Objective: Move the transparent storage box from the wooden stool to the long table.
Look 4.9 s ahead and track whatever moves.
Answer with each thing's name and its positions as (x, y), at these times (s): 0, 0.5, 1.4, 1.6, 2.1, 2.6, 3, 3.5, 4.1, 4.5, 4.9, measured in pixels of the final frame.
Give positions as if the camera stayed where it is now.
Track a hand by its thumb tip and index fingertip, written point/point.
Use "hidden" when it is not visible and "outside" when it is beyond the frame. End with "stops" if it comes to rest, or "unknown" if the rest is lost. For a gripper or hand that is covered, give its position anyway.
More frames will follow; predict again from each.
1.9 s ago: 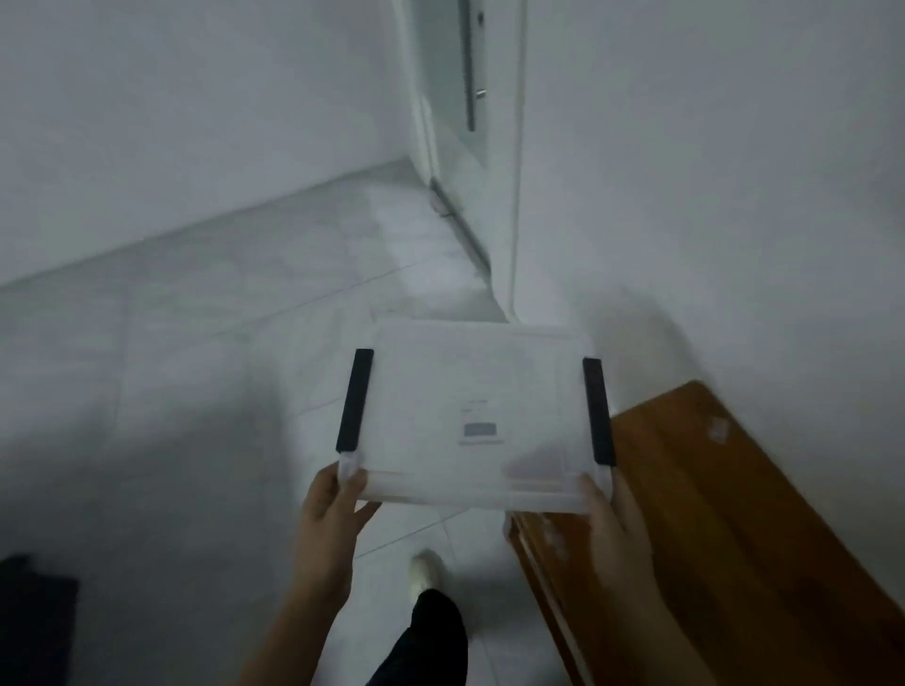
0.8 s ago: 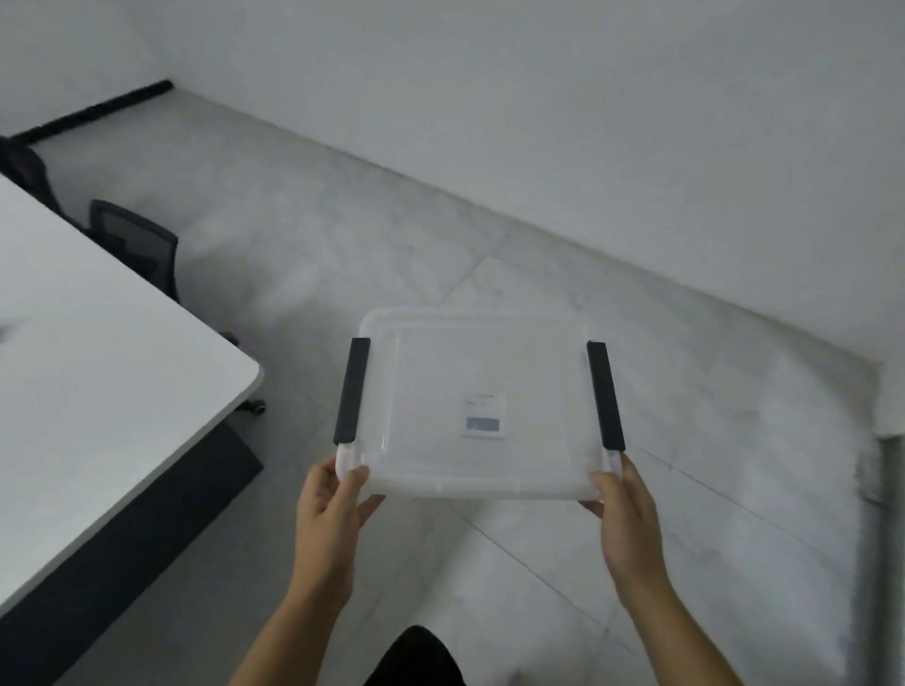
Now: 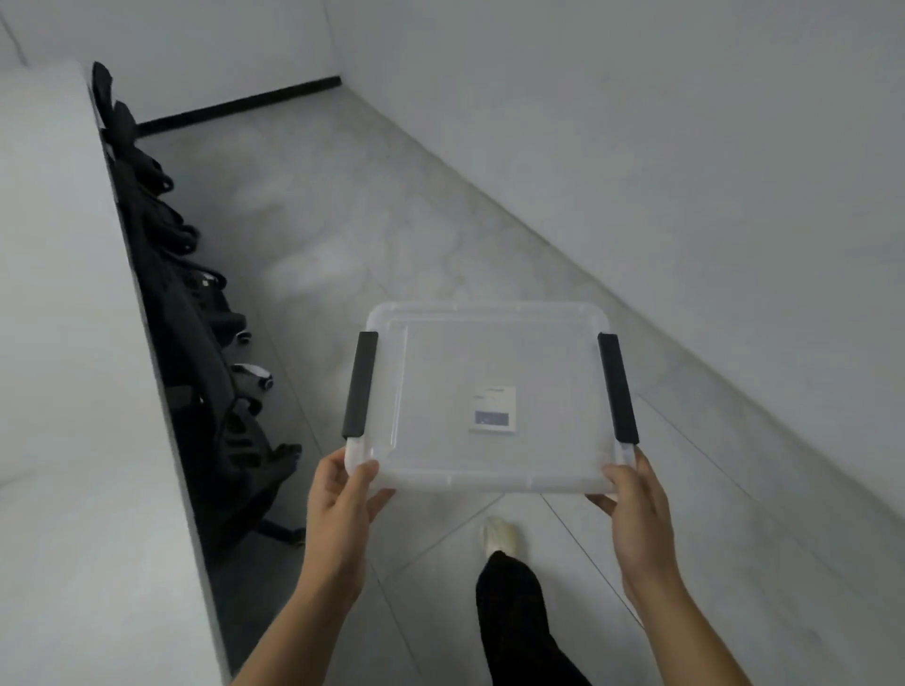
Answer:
transparent storage box with black latches: (491, 402) (366, 188) (287, 47) (256, 36) (212, 7) outside outside outside outside outside outside
transparent plastic box lid: (491, 395) (362, 169) (282, 30) (251, 19) outside outside outside outside outside outside outside
small white rectangular box: (493, 409) (374, 207) (294, 66) (265, 54) (220, 24) (179, 10) (128, 10) (67, 13) outside outside outside
left hand: (367, 464)/(371, 454) (300, 218)/(299, 218) (247, 54)/(248, 52) (224, 42)/(224, 41) (180, 11)/(180, 12) outside outside/(100, 0) outside/(41, 3) outside outside outside
right hand: (608, 469)/(606, 430) (441, 184)/(440, 176) (330, 41)/(327, 36) (297, 25)/(294, 22) (246, 1)/outside outside outside outside outside outside outside

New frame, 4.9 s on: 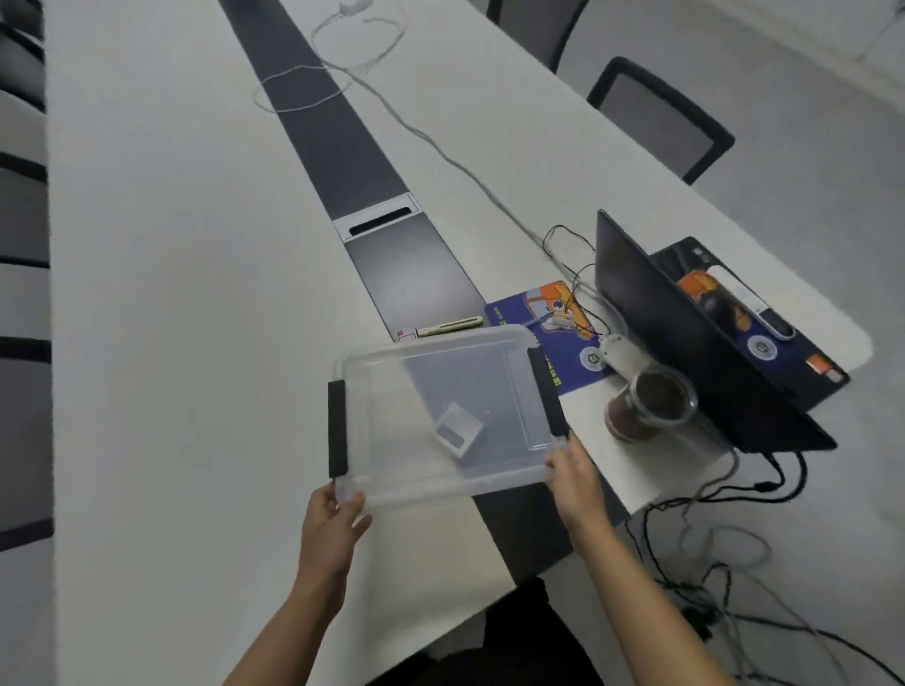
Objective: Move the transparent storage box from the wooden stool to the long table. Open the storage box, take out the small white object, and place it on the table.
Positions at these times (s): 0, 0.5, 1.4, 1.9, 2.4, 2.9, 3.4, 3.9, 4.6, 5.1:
transparent storage box with black latches: (445, 421) (443, 393) (444, 388) (448, 388) stops
transparent plastic box lid: (445, 414) (443, 388) (442, 383) (445, 383) (297, 487) (254, 629) (267, 626) stops
small white rectangular box: (457, 430) (455, 404) (456, 402) (456, 402) (456, 402) (456, 402) (456, 402) (456, 402) (457, 414) (373, 414)
left hand: (356, 495)/(354, 487) (362, 403)/(345, 413) (357, 403)/(325, 397) (346, 406)/(331, 407) (168, 588)/(150, 584) outside (180, 682)/(157, 655) (348, 474)/(337, 434) (381, 471)/(382, 468) (303, 442)/(301, 421)
right hand: (550, 458)/(543, 440) (530, 357)/(542, 350) (561, 359)/(569, 346) (538, 358)/(550, 347) (395, 439)/(404, 400) (326, 591)/(352, 532) (347, 595)/(365, 550) (465, 432)/(467, 415) (453, 439)/(479, 405) (371, 430)/(371, 422)

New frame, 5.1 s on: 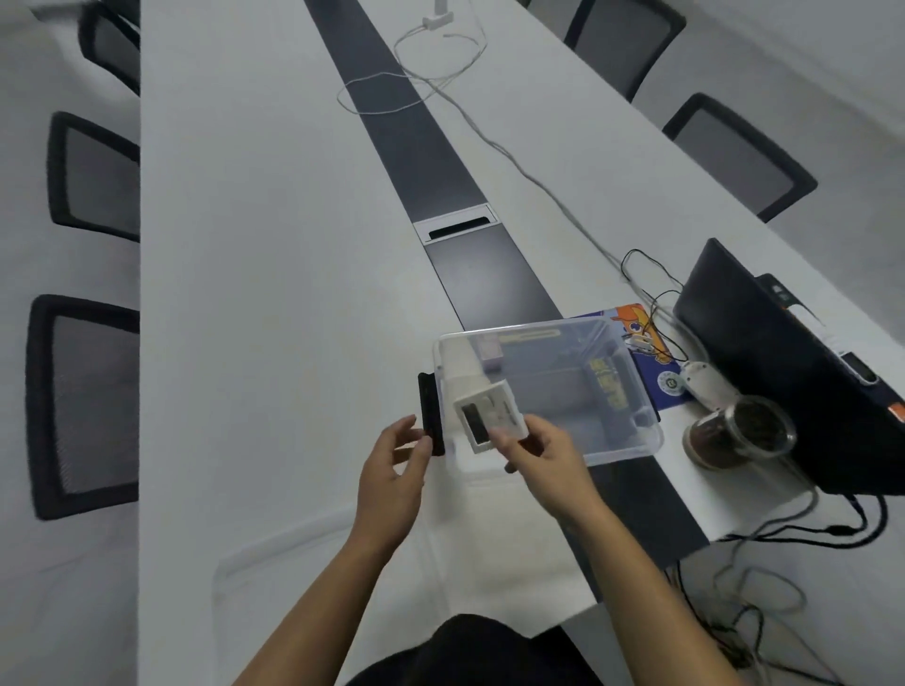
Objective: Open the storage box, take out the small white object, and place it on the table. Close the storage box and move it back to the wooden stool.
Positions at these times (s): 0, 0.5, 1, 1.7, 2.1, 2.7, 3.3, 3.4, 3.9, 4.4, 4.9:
transparent plastic box lid: (337, 604) (337, 604) (337, 604) (337, 604) (337, 604) (337, 604) (337, 604) (337, 604) (340, 615) (286, 552) (487, 430)
small white rectangular box: (491, 416) (391, 504) (394, 508) (377, 520) (359, 529) (293, 496) (274, 458) stops
left hand: (422, 436)/(416, 415) (361, 512)/(355, 479) (369, 523)/(361, 507) (352, 524)/(372, 527) (336, 501)/(348, 520) (282, 501)/(273, 496) (257, 464)/(260, 463) (259, 465)/(260, 466) (240, 570)/(199, 592) (188, 589)/(144, 573) (385, 427)/(344, 377)
right hand: (495, 431)/(492, 423) (439, 521)/(405, 494) (417, 503)/(415, 488) (392, 526)/(399, 499) (374, 533)/(368, 507) (349, 547)/(358, 484) (366, 568)/(366, 493) (367, 567)/(366, 492) (386, 550)/(427, 505) (369, 529)/(402, 478) (571, 423)/(626, 369)

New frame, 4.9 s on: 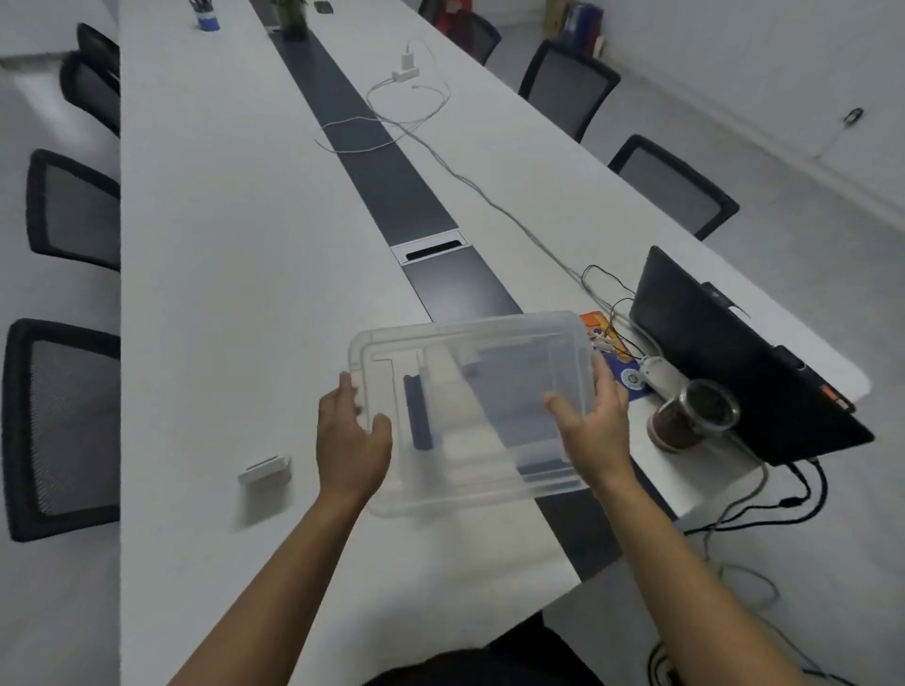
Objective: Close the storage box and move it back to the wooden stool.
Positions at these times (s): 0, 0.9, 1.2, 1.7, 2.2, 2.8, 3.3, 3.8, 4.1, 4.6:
transparent storage box with black latches: (520, 400) (494, 404) (469, 422) (467, 421) (465, 421) (459, 454) (201, 645) outside outside outside
transparent plastic box lid: (474, 410) (494, 398) (469, 416) (467, 415) (465, 415) (457, 448) (193, 642) outside outside outside
left hand: (381, 412)/(342, 369) (418, 426)/(394, 392) (402, 437)/(347, 434) (440, 438)/(370, 446) (443, 440)/(374, 442) (410, 502)/(342, 496) outside unknown
right hand: (548, 393)/(591, 348) (558, 393)/(558, 371) (539, 397)/(573, 385) (524, 400)/(569, 380) (520, 403)/(560, 384) (516, 428)/(544, 394) (290, 598)/(331, 480) outside outside outside

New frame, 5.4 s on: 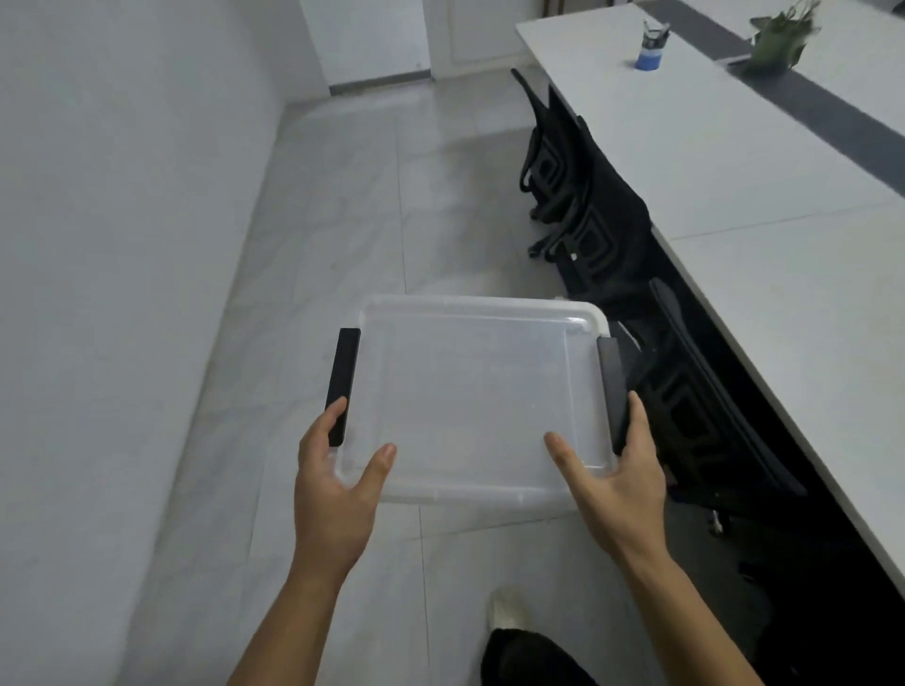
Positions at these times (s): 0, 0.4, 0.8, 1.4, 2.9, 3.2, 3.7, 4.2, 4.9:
transparent storage box with black latches: (477, 405) (389, 205) (412, 76) outside outside outside outside outside outside
transparent plastic box lid: (477, 399) (389, 201) (412, 73) outside outside outside outside outside outside
left hand: (388, 445)/(344, 398) (340, 240)/(307, 219) (369, 95)/(351, 80) (399, 1)/outside outside outside outside outside outside
right hand: (548, 439)/(632, 385) (437, 212)/(489, 176) (442, 85)/(489, 65) outside outside outside outside outside outside

